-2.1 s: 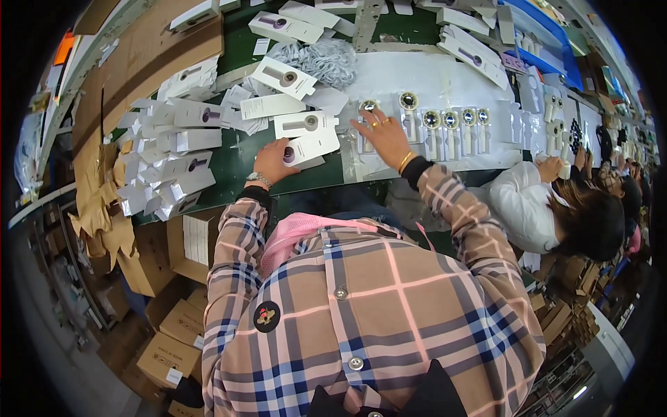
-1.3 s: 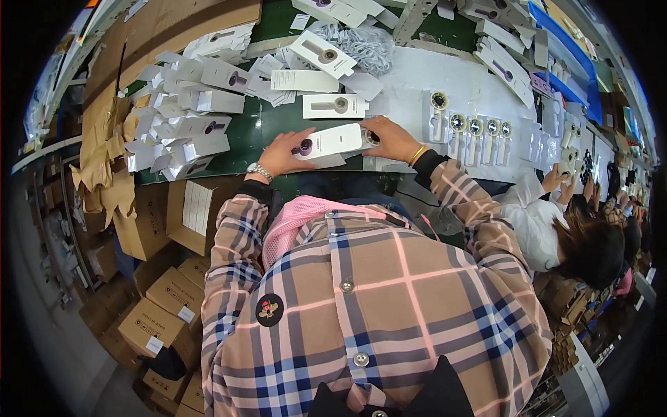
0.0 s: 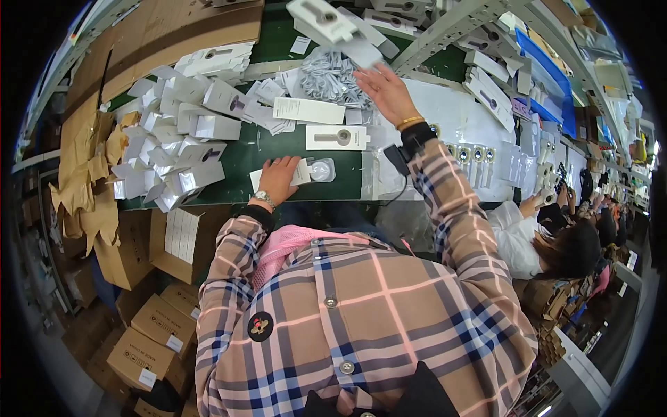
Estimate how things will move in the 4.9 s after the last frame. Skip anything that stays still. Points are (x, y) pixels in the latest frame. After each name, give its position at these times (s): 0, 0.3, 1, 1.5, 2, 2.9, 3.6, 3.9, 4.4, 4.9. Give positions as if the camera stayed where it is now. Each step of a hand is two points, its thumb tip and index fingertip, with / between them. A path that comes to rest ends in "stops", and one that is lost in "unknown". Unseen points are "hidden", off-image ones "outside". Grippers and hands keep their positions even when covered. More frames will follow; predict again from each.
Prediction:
white product box: (279, 175) (279, 176) (293, 175) (297, 178) (297, 179) (225, 162) stops
white product box: (308, 111) (308, 111) (308, 111) (308, 111) (308, 111) (309, 110) (326, 152) (302, 162) (312, 170) (313, 169)
white product box: (323, 20) (363, 28) stops
beauty device in clear tray: (320, 170) (316, 173) (332, 170) (340, 175) (340, 173) hidden hidden hidden hidden hidden
beauty device in clear tray: (431, 145) (431, 145) (431, 145) (431, 145) (431, 145) (431, 145) (431, 145) (429, 144) (430, 142) (410, 146)
coiled white cable: hidden (359, 79) (335, 170) (341, 172) (337, 169) hidden hidden hidden hidden hidden
left hand: (294, 187)/(299, 158) (293, 187)/(298, 159) (310, 187)/(313, 157) (310, 189)/(317, 161) (313, 189)/(316, 161) (239, 164)/(210, 169) (308, 182)/(302, 153) (293, 178)/(286, 155) (290, 192)/(284, 162) (291, 191)/(285, 162)
right hand: (374, 74)/(373, 72) (361, 85)/(361, 82) (344, 170)/(342, 163) (349, 167)/(346, 163) (351, 167)/(354, 157) (337, 117)/(340, 115) (367, 160)/(368, 157) (407, 167)/(415, 162) (417, 153)/(421, 149) (398, 157)/(403, 148)

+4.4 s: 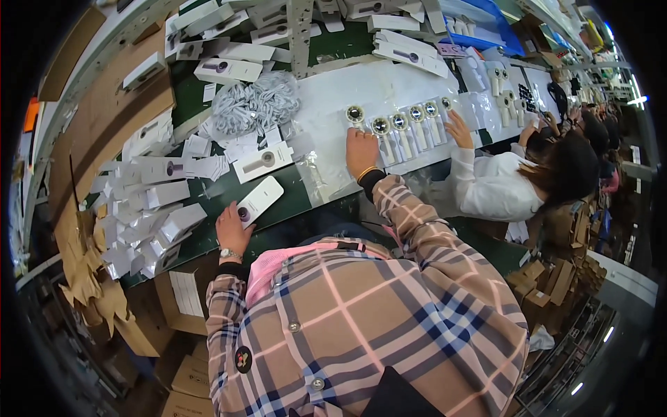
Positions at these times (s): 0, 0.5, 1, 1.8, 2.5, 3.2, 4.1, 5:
white product box: (257, 201) (259, 199) (264, 198) (261, 207) (245, 216) (250, 211) (250, 211) (188, 188)
beauty device in clear tray: (355, 125) (335, 138) (314, 163) (282, 198) (267, 196) (278, 192) (274, 195) hidden
coiled white cable: hidden hidden hidden hidden (269, 108) (282, 187) (273, 191) hidden
left hand: (251, 227)/(234, 203) (251, 226)/(234, 203) (255, 225)/(238, 202) (264, 220)/(253, 191) (261, 219)/(254, 190) (268, 216)/(260, 185) (270, 214)/(261, 187) (217, 229)/(207, 221)
right hand: (352, 141)/(354, 136) (334, 154)/(334, 143) (336, 159)/(315, 145) (278, 183)/(280, 190) (275, 117)/(272, 113) (295, 189)/(292, 185) (282, 189)/(279, 180) (199, 201)/(187, 170)

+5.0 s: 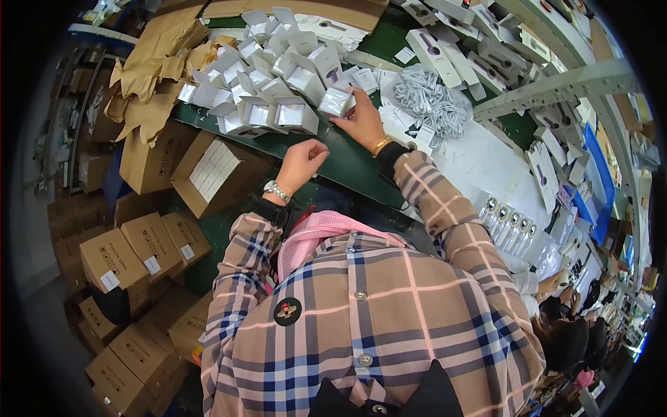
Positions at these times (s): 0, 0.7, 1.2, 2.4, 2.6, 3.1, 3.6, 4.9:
white product box: hidden (405, 147) (386, 152) (374, 174) (374, 160) (384, 164) (387, 180) (355, 165)
beauty device in clear tray: (486, 214) (486, 214) (481, 209) (450, 202) (447, 203) (443, 195) (430, 189) (395, 168)
left hand: (324, 154)/(323, 140) (380, 158)/(393, 134) (368, 163)/(376, 139) (357, 179)/(378, 157) (368, 169)/(382, 147) (359, 180)/(364, 152) (363, 186)/(372, 160) (365, 182)/(382, 158)
right hand: (334, 121)/(350, 89) (447, 214)/(452, 210) (457, 218)/(466, 214) (449, 218)/(461, 200) (447, 218)/(459, 200) (443, 211)/(452, 189) (410, 190)/(419, 167) (438, 126)/(442, 125)

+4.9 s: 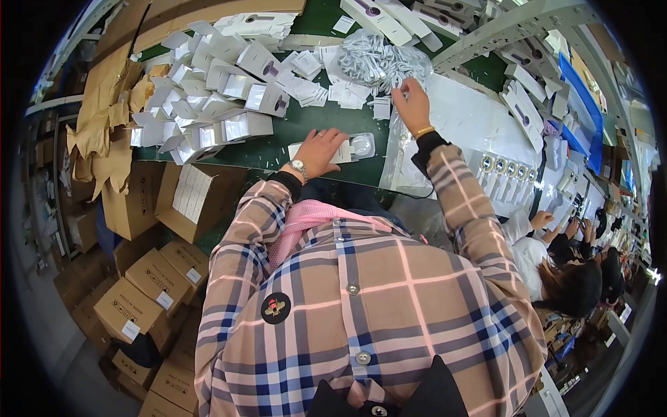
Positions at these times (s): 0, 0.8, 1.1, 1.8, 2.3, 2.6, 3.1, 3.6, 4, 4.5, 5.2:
white product box: (320, 152) (321, 149) (321, 149) (321, 149) (283, 152) (227, 161) (232, 172) (233, 158) stops
white product box: (375, 21) (375, 21) (375, 21) (375, 21) (375, 21) (375, 21) (371, 23) (357, 29) (356, 151) (342, 135) (324, 143)
beauty device in clear tray: (484, 173) (484, 173) (484, 173) (484, 173) (484, 173) (484, 173) (484, 173) (484, 173) (484, 173) (481, 172) (451, 169)
coiled white cable: (400, 87) (365, 144) (359, 144) (364, 136) hidden hidden hidden hidden hidden hidden hidden
left hand: (335, 166)/(346, 137) (341, 162)/(355, 145) (345, 160)/(356, 138) (342, 162)/(343, 131) (290, 170)/(271, 145) (247, 162)/(220, 158) (250, 180)/(234, 170) (280, 189)/(276, 179) (362, 171)/(361, 124) (338, 154)/(332, 126) (321, 158)/(315, 128)
right hand: (396, 89)/(401, 86) (377, 148)/(376, 145) (363, 142)/(361, 137) (381, 142)/(384, 128) (309, 165)/(294, 146) (357, 94)/(357, 83) (396, 40)/(400, 45) (414, 69)/(416, 62) (404, 164)/(405, 158) (465, 189)/(473, 190) (461, 162)/(452, 147)

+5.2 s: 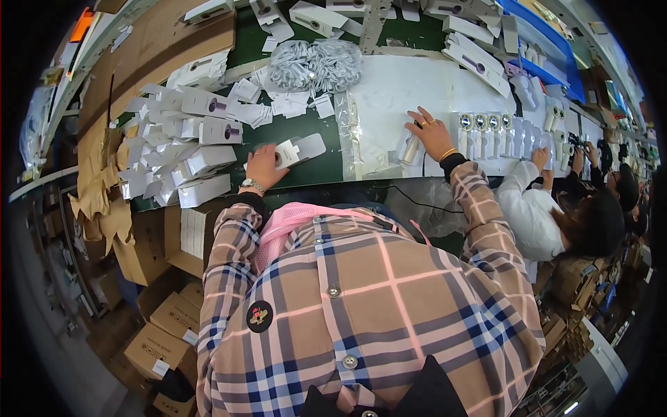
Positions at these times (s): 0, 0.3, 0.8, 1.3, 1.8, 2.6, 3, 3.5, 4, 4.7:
white product box: (283, 155) (276, 151) (295, 169) (281, 149) (302, 144) (307, 161) (269, 158) (263, 162) (265, 161) (278, 159)
beauty device in clear tray: (414, 142) (394, 136) (392, 143) (391, 139) (380, 143) (344, 148) (313, 149) (303, 146) (307, 149) (323, 144)
coiled white cable: hidden hidden hidden hidden hidden hidden hidden (327, 85) (334, 81) (324, 140)
left hand: (286, 171)/(272, 145) (284, 158)/(276, 143) (300, 185)/(294, 159) (285, 161)/(273, 141) (294, 167)/(286, 141) (301, 178)/(304, 144) (297, 171)/(295, 136) (291, 171)/(287, 141) (291, 170)/(290, 141) (304, 162)/(309, 141)
right hand: (424, 132)/(409, 120) (409, 148)/(407, 124) (408, 155)/(406, 131) (407, 151)/(404, 131) (395, 156)/(396, 132) (330, 161)/(324, 133) (316, 133)/(316, 151) (327, 83)/(330, 88) (332, 88)/(338, 87) (339, 138)/(338, 134)

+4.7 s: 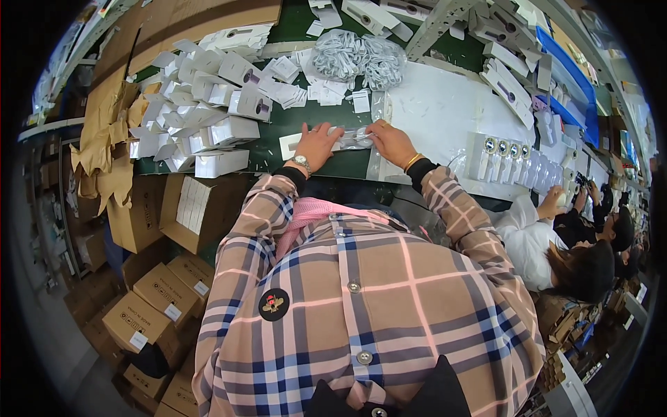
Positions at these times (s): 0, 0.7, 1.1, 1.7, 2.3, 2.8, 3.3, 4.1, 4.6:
white product box: (370, 16) (370, 16) (370, 16) (370, 16) (375, 17) (340, 58) (325, 133) (304, 156) (326, 139)
white product box: (307, 144) (309, 146) (308, 136) (250, 148) (254, 142) stops
beauty device in clear tray: (355, 139) (352, 138) (335, 128) hidden hidden hidden hidden hidden hidden
small white leaflet: (361, 101) (361, 101) (361, 101) (361, 101) (361, 101) (361, 101) (361, 101) (369, 105) (498, 164)
left hand: (329, 153)/(339, 132) (332, 156)/(334, 125) (319, 148)/(315, 116) (269, 152)/(242, 143) (262, 189)/(253, 181) (321, 127)/(308, 86) (321, 161)/(311, 132) (303, 184)/(287, 159) (319, 166)/(311, 138)
right hand: (371, 136)/(370, 132) (359, 130)/(362, 121) (338, 138)/(340, 114) (315, 136)/(303, 123) (396, 25)/(394, 24) (372, 66)/(371, 64) (392, 137)/(392, 136) (364, 111)/(372, 110) (487, 164)/(488, 164)

